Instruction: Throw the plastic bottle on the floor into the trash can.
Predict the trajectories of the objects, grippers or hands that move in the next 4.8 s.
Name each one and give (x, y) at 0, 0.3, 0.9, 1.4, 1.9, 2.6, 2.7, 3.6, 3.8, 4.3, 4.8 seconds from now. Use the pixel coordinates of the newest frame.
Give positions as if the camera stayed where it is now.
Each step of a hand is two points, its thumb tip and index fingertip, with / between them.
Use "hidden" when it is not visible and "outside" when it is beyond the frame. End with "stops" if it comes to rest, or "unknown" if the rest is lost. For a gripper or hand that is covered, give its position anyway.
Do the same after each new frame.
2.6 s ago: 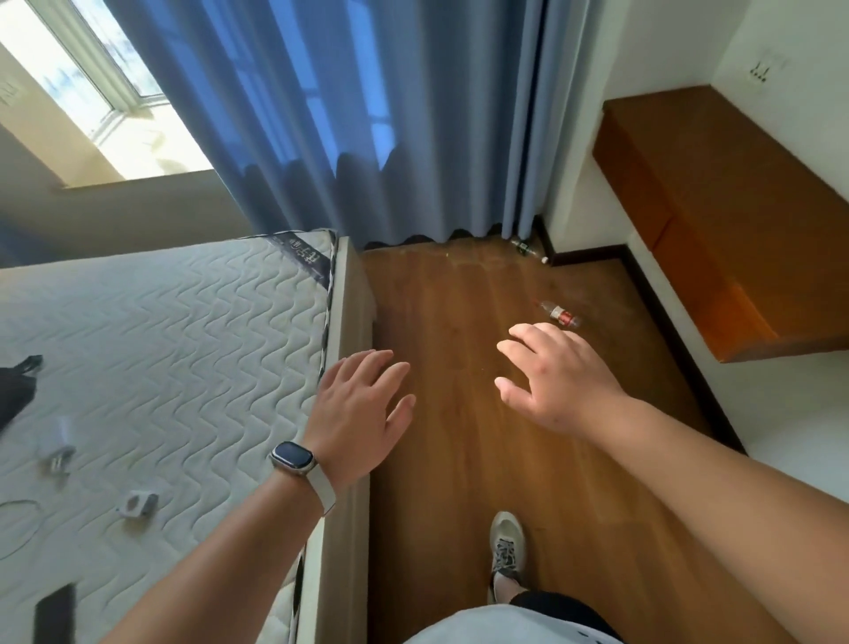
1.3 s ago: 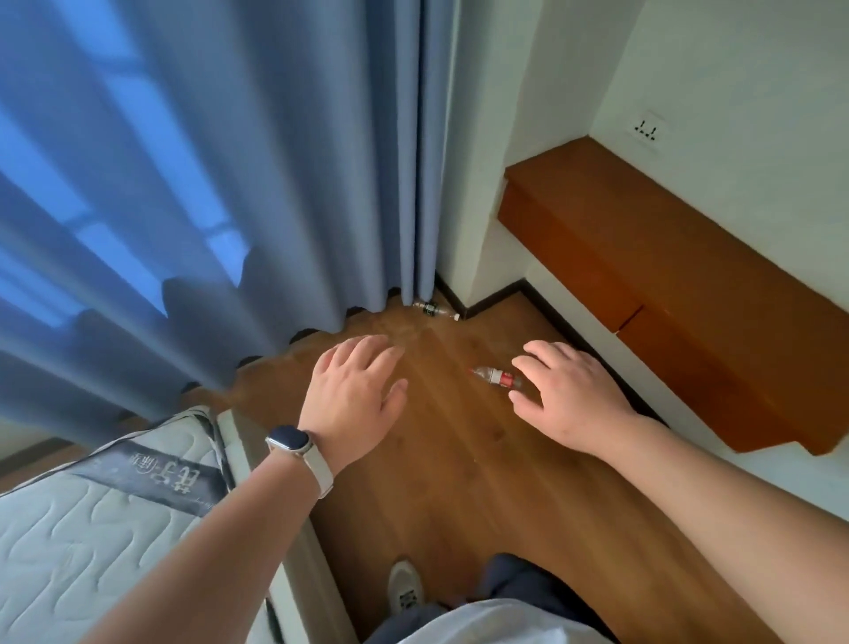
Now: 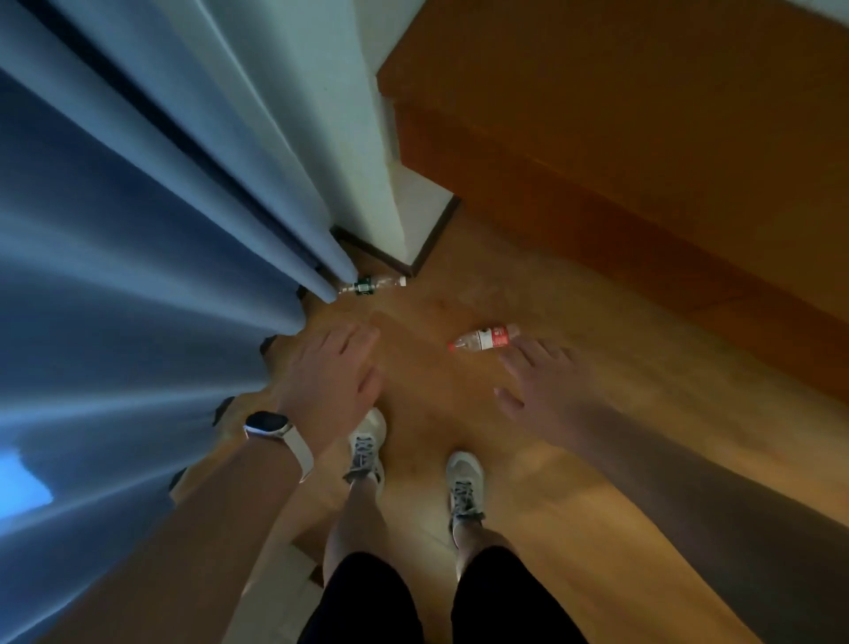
clear bottle with green label and white cap: (371, 284) (371, 284) (370, 282) (373, 292) (368, 323) (324, 275) (315, 257) (627, 196) outside hidden hidden
clear bottle with red-white label and red cap: (486, 339) (486, 339) (487, 338) (485, 339) (464, 348) (462, 314) (463, 301) outside outside hidden hidden
left hand: (374, 365)/(375, 343) (387, 340)/(386, 318) (378, 305)/(378, 287) (377, 304)/(375, 280) (373, 333)/(367, 309) (340, 291)/(322, 253) (330, 277)/(309, 236) (727, 255)/(747, 45) outside unknown
right hand: (498, 390)/(501, 354) (467, 375)/(475, 356) (477, 353)/(479, 329) (473, 348)/(474, 326) (454, 358)/(459, 333) (445, 337)/(472, 290) (443, 331)/(476, 278) outside unknown

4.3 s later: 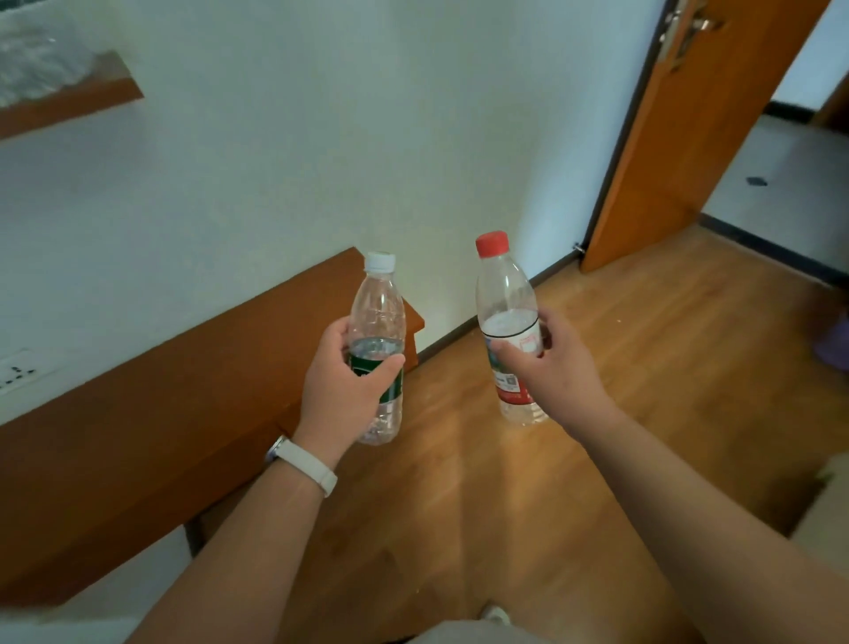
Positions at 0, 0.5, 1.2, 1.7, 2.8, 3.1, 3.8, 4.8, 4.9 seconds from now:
clear bottle with green label and white cap: (377, 351) (505, 280) (559, 155) (645, 143) (840, 87) (838, 48) outside outside outside
clear bottle with red-white label and red cap: (512, 332) (647, 282) (649, 164) (735, 169) outside outside outside outside outside
left hand: (401, 356)/(364, 316) (524, 285)/(493, 247) (572, 172)/(563, 148) (657, 161)/(651, 142) (843, 107)/(833, 89) (840, 70)/(837, 55) outside outside outside
right hand: (491, 342)/(517, 309) (621, 295)/(651, 273) (642, 191)/(679, 180) (725, 194)/(763, 194) outside outside outside outside outside

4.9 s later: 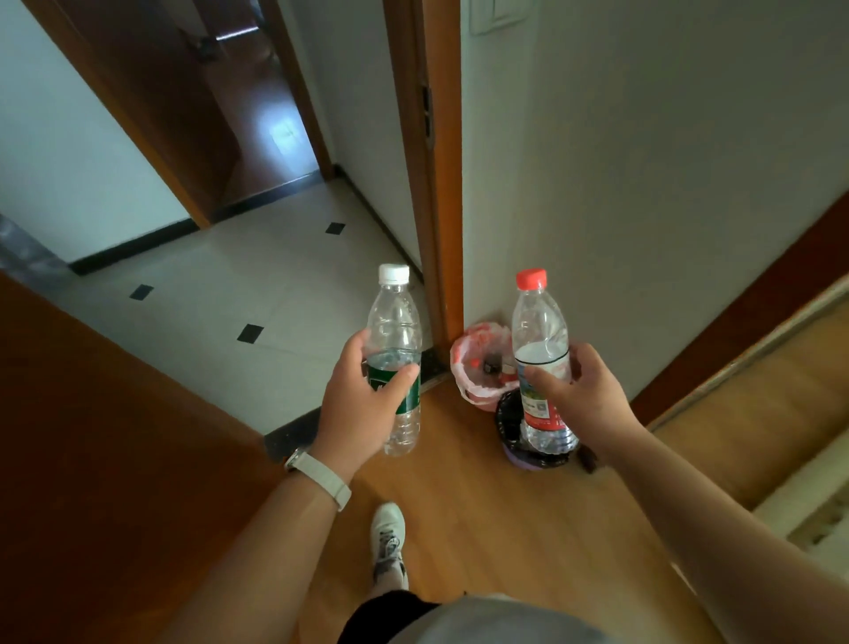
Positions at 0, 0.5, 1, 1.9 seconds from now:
clear bottle with green label and white cap: (394, 361) (360, 269) (419, 258) (487, 302)
clear bottle with red-white label and red cap: (543, 365) (477, 293) (519, 294) (521, 317)
left hand: (412, 365)/(382, 331) (369, 269)/(354, 246) (430, 259)/(415, 242) (492, 309)/(488, 297)
right hand: (523, 365)/(551, 344) (461, 293)/(490, 282) (503, 289)/(534, 291) (508, 311)/(528, 320)

